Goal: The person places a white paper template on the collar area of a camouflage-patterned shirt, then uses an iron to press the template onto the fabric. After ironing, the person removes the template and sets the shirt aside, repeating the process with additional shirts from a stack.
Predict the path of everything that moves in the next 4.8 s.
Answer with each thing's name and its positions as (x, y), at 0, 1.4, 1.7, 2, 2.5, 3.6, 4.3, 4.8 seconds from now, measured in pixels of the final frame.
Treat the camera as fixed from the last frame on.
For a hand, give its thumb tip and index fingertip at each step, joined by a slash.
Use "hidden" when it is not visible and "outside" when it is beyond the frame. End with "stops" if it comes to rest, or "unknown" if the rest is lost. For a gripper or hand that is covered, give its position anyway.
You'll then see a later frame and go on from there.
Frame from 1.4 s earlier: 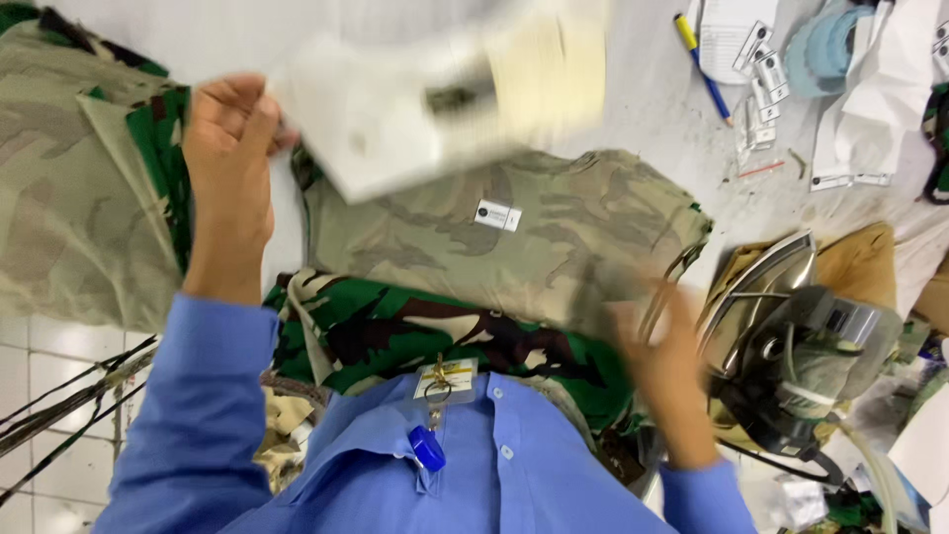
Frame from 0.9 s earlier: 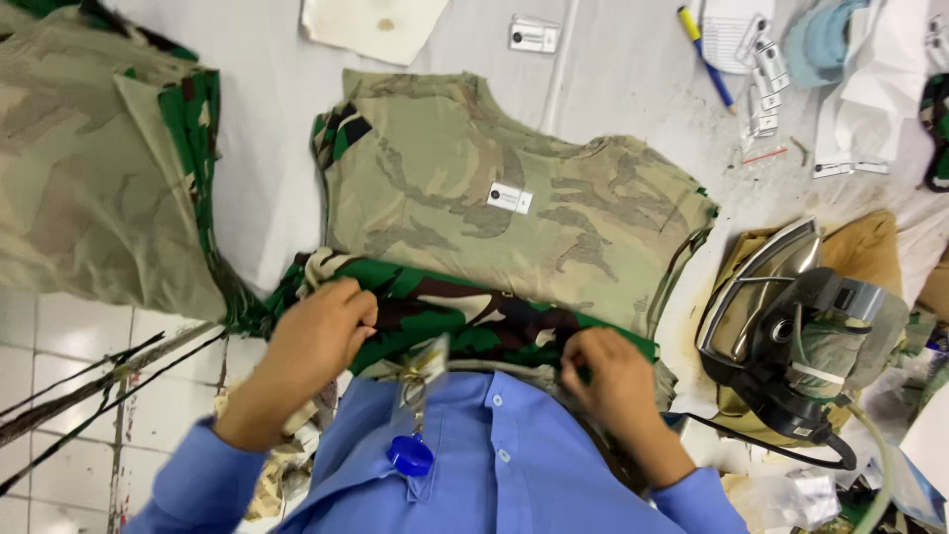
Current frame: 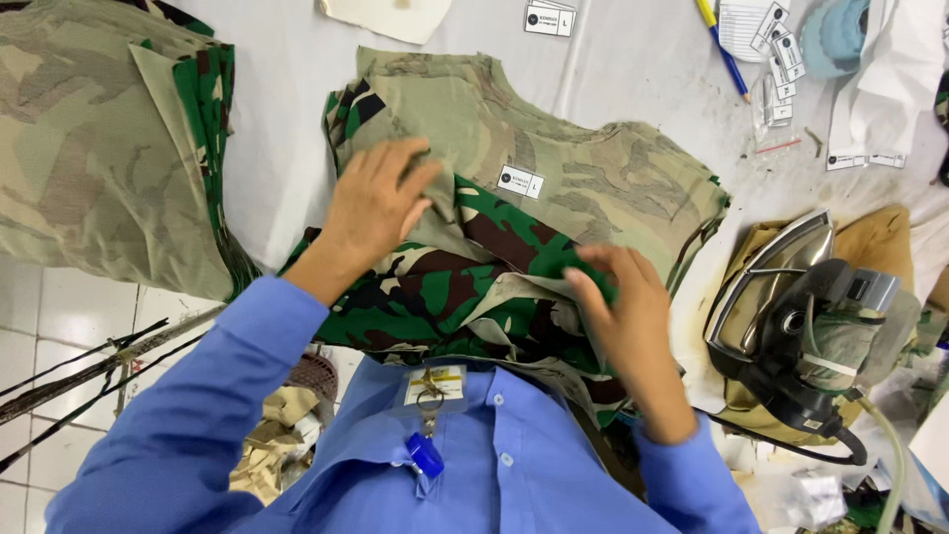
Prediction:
white paper collar template: (385, 18) (385, 18) (385, 18) (385, 18) (385, 18) outside (538, 201) (534, 174)
camouflage shirt panel: (501, 237) (528, 183) (531, 181) (521, 182) (535, 191) (505, 185) (522, 225) (522, 225)
left hand: (421, 195)/(425, 172) (508, 226)/(517, 126) (511, 232)/(523, 133) (595, 321)/(598, 306) (477, 178)/(469, 95) (373, 6)/outside (427, 136)/(420, 123) (463, 124)/(464, 83)
right hand: (556, 276)/(572, 253) (698, 172)/(687, 164) (710, 144)/(696, 129) (662, 198)/(658, 186) (698, 186)/(720, 155) (509, 124)/(506, 82) (711, 188)/(652, 173) (630, 202)/(634, 219)

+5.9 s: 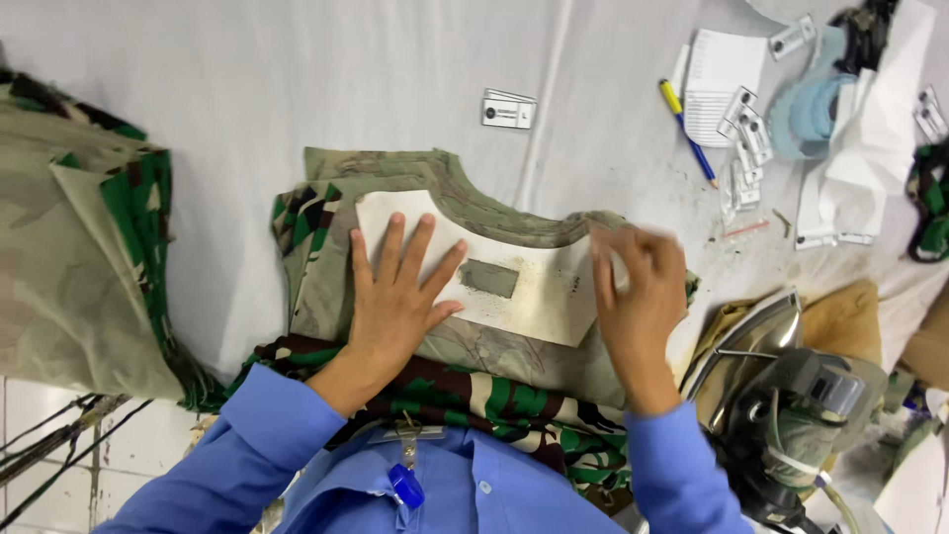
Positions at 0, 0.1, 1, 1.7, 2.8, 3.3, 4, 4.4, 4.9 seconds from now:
steam iron: (781, 398) (781, 398) (781, 398) (781, 398) (781, 398) (781, 398) (599, 342) (569, 326) (745, 407)
small white size label: (507, 113) (507, 113) (490, 279) (494, 277) (495, 279) (495, 281) (488, 284) stops
left hand: (460, 305)/(464, 247) (460, 303)/(464, 246) (463, 302)/(466, 244) (463, 301)/(465, 244) (457, 308)/(478, 267) (439, 293)/(477, 269) (433, 292)/(473, 273) (444, 304)/(455, 260) (372, 223)/(371, 206)
right hand: (592, 243)/(596, 234) (562, 174)/(560, 158) (504, 288)/(509, 274) (524, 303)/(517, 278) (513, 313)/(501, 286) (811, 355)/(864, 344) (594, 374)/(607, 311) (524, 364)/(540, 307) (794, 368)/(789, 352)

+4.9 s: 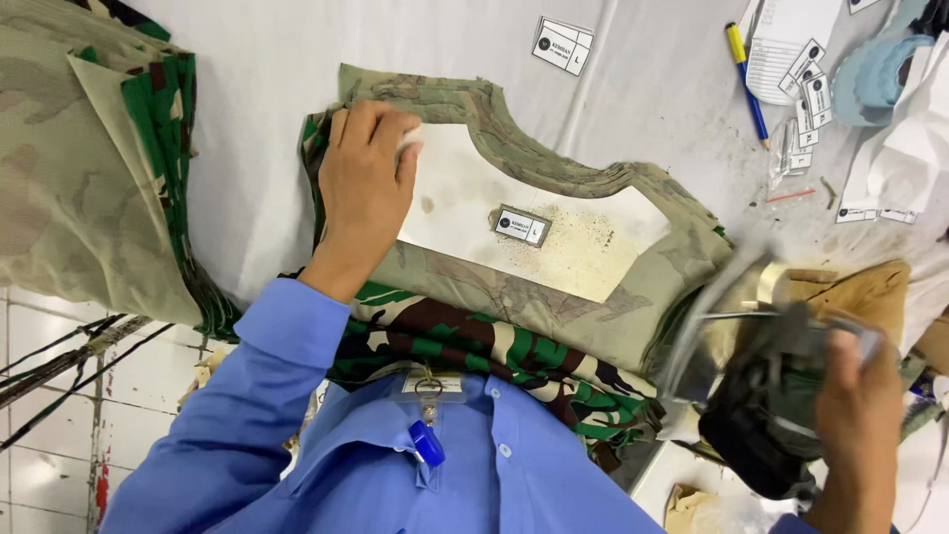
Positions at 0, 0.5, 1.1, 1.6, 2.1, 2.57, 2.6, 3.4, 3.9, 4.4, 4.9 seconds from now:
white paper collar template: (519, 221) (526, 39) (482, 4) (482, 4) (482, 4) (482, 4) (482, 4) (482, 4) (482, 4) (482, 4) outside
steam iron: (771, 371) (807, 367) stops
camouflage shirt panel: (474, 329) (474, 329) (511, 375) (559, 325) (552, 266) (549, 244) (546, 239) (544, 237) (506, 241) (514, 287) (514, 287)
left hand: (409, 147)/(411, 126) (340, 88)/(311, 61) (383, 291)/(376, 279) (472, 295)/(458, 260) (420, 212)/(410, 200) (433, 116)/(425, 108) (433, 109)/(423, 109) (535, 288)/(569, 216) (481, 236)/(439, 148) (465, 215)/(436, 126) outside
right hand: (833, 333)/(827, 318) (556, 356)/(563, 319) (684, 343)/(684, 346) (706, 335)/(701, 319) (698, 240)/(703, 224) (714, 229)/(684, 220) (712, 227)/(682, 216) (590, 265)/(621, 214) (467, 145)/(476, 133) (556, 126)/(538, 102) (628, 282)/(614, 268)

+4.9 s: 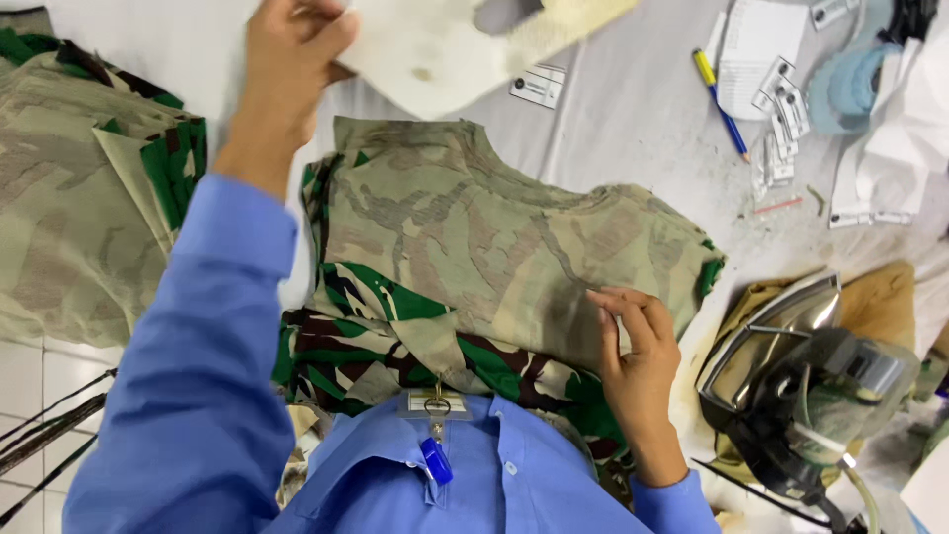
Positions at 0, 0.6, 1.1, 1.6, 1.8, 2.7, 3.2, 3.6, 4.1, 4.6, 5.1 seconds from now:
white paper collar template: (489, 30) (524, 254) (518, 252) (522, 249) (515, 245) stops
small white size label: (537, 88) (537, 88) (537, 88) (537, 88) (537, 88) (535, 85) (670, 188) (613, 250) (515, 252) stops
left hand: (355, 28)/(340, 25) (428, 186)/(428, 165) (499, 272)/(503, 225) (499, 272)/(502, 223) (498, 270)/(501, 219) (488, 281)/(499, 213) (490, 273)/(498, 218) (493, 271)/(498, 222) (491, 276)/(493, 225) (471, 272)/(500, 241) (461, 275)/(497, 242)
right hand: (608, 307)/(594, 293) (648, 259)/(654, 267) (638, 254)/(661, 256) (627, 237)/(622, 227) (565, 103)/(570, 90) (558, 88)/(555, 87) (635, 158)/(640, 160) (619, 260)/(619, 258) (545, 267)/(542, 245) (603, 291)/(612, 268) (825, 370)/(834, 368)

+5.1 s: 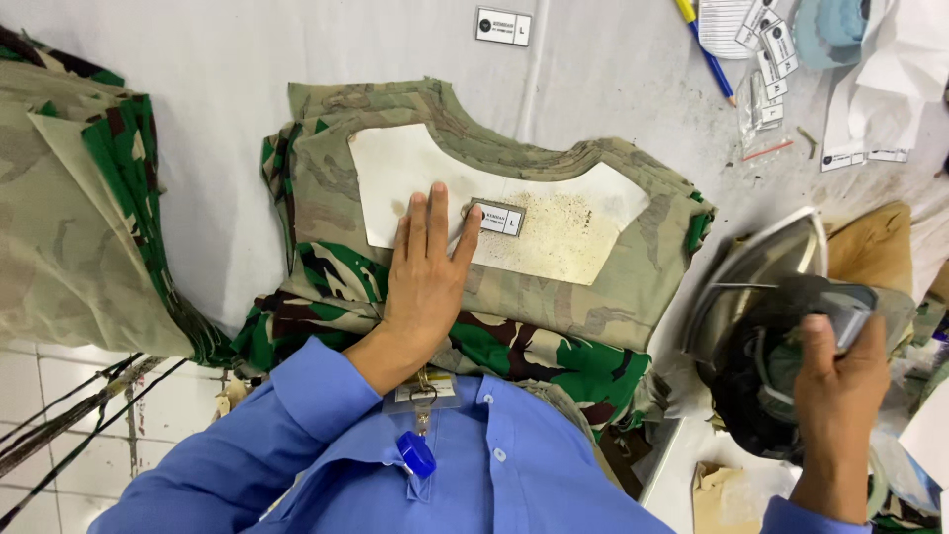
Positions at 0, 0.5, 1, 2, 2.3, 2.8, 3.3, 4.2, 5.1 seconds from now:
steam iron: (786, 338) (601, 260) (584, 265) (797, 329) stops
camouflage shirt panel: hidden hidden hidden (449, 316) (470, 266) (487, 234) (486, 235) (488, 283) (488, 283)
left hand: (443, 242)/(478, 204) (448, 247)/(478, 205) (420, 198)/(391, 145) (379, 257)/(379, 246) (367, 206)/(362, 193) (380, 141)/(374, 133) (482, 284)/(487, 194) (371, 116)/(326, 31) (393, 155)/(386, 138)
right hand: (825, 315)/(835, 313) (572, 308)/(584, 243) (550, 305)/(564, 248) (515, 334)/(514, 326) (594, 300)/(592, 273) (596, 264)/(608, 262) (657, 183)/(654, 162) (525, 224)/(549, 166) (619, 231)/(630, 248)

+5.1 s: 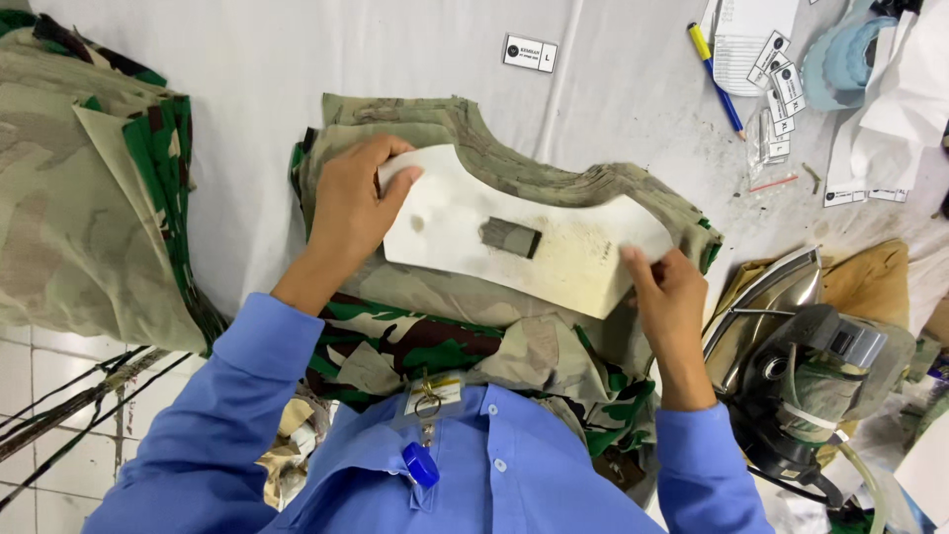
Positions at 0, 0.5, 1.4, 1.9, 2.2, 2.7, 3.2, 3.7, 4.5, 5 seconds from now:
steam iron: (801, 359) (801, 359) (801, 359) (801, 359) (801, 359) (801, 359) (801, 359) (749, 343) (587, 281) (795, 372)
small white size label: (529, 53) (529, 53) (528, 43) (574, 83) (519, 234) (510, 231) (507, 233) (511, 231) (494, 232) (494, 232)
left hand: (416, 170)/(411, 154) (493, 243)/(494, 192) (489, 253)/(487, 187) (488, 248)/(485, 190) (487, 251)/(489, 193) (483, 253)/(492, 203) (475, 260)/(491, 211) (460, 248)/(490, 215) (419, 191)/(388, 138) (382, 162)/(373, 158)
right hand: (628, 254)/(637, 271) (615, 240)/(630, 258) (545, 58)/(546, 42) (581, 92)/(580, 83) (539, 246)/(541, 239) (539, 260)/(530, 235) (840, 328)/(906, 318) (764, 325)/(788, 296) (551, 323)/(565, 265) (850, 343)/(899, 332)

